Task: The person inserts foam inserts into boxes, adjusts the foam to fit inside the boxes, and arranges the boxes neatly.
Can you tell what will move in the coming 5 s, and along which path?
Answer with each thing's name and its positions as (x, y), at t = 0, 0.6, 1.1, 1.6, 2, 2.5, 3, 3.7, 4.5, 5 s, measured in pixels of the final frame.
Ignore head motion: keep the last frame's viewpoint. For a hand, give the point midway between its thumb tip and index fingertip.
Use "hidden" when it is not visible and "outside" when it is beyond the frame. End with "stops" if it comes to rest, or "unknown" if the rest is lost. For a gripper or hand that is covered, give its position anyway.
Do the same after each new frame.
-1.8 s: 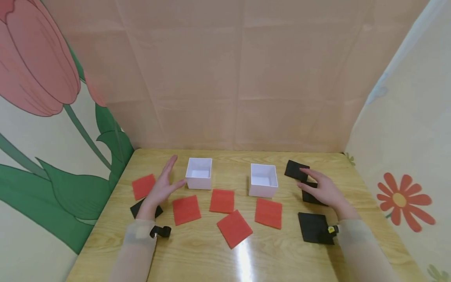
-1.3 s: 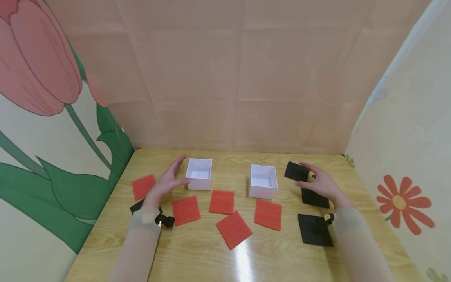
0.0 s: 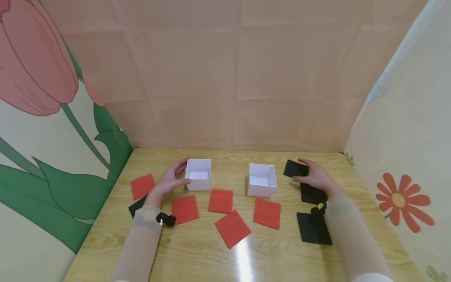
black foam square: (296, 170) (295, 169) (295, 169) (295, 169) (295, 169) (297, 166) (297, 160) (279, 152) (237, 162) (211, 169)
right hand: (304, 169) (304, 168) (304, 170) (304, 170) (304, 169) (305, 167) (305, 161) (287, 154) (245, 164) (218, 170)

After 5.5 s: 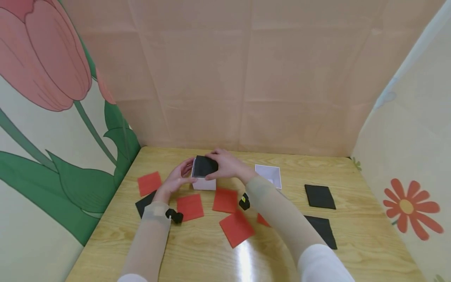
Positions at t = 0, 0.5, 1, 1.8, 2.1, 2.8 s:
right hand: (213, 167) (211, 168) (211, 169) (216, 167) (217, 169) (204, 167)

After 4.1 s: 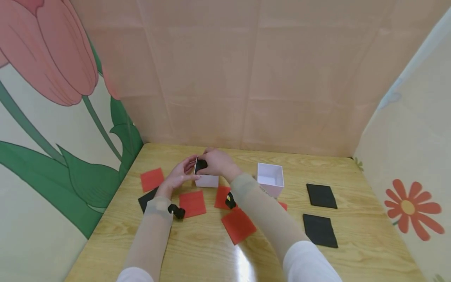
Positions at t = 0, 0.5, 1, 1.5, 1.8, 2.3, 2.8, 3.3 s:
right hand: (206, 168) (208, 170) (218, 168) (218, 169) (214, 169) (208, 169) stops

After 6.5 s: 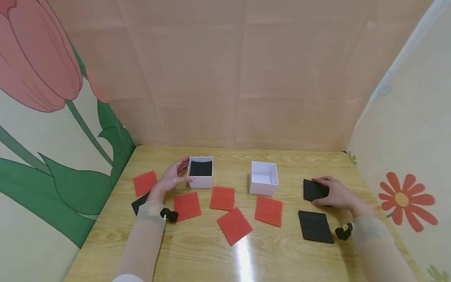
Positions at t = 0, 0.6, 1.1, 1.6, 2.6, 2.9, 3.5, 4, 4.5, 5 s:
black foam square: (316, 190) (315, 189) (315, 186) (311, 176) (290, 165) (284, 163) (261, 160) (239, 162) (219, 170) (209, 169)
right hand: (321, 190) (321, 188) (320, 185) (318, 174) (298, 164) (292, 162) (270, 161) (247, 163) (224, 172) (214, 170)

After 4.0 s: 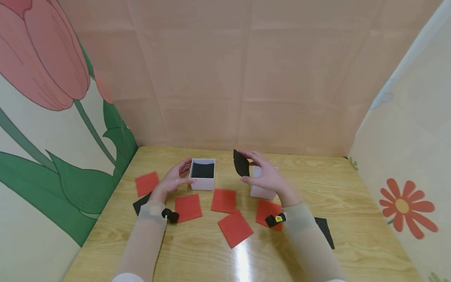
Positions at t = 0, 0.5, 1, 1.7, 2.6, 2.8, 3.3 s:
black foam square: (242, 164) (221, 171) (211, 171) (203, 168) stops
right hand: (249, 165) (226, 174) (216, 172) (210, 169) (207, 169) (208, 169) (218, 164)

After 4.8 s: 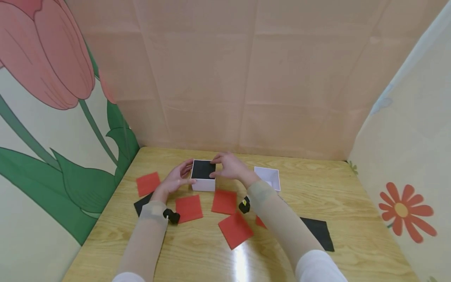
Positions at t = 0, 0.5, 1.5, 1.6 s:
right hand: (218, 170) (220, 171) (208, 169) (206, 170)

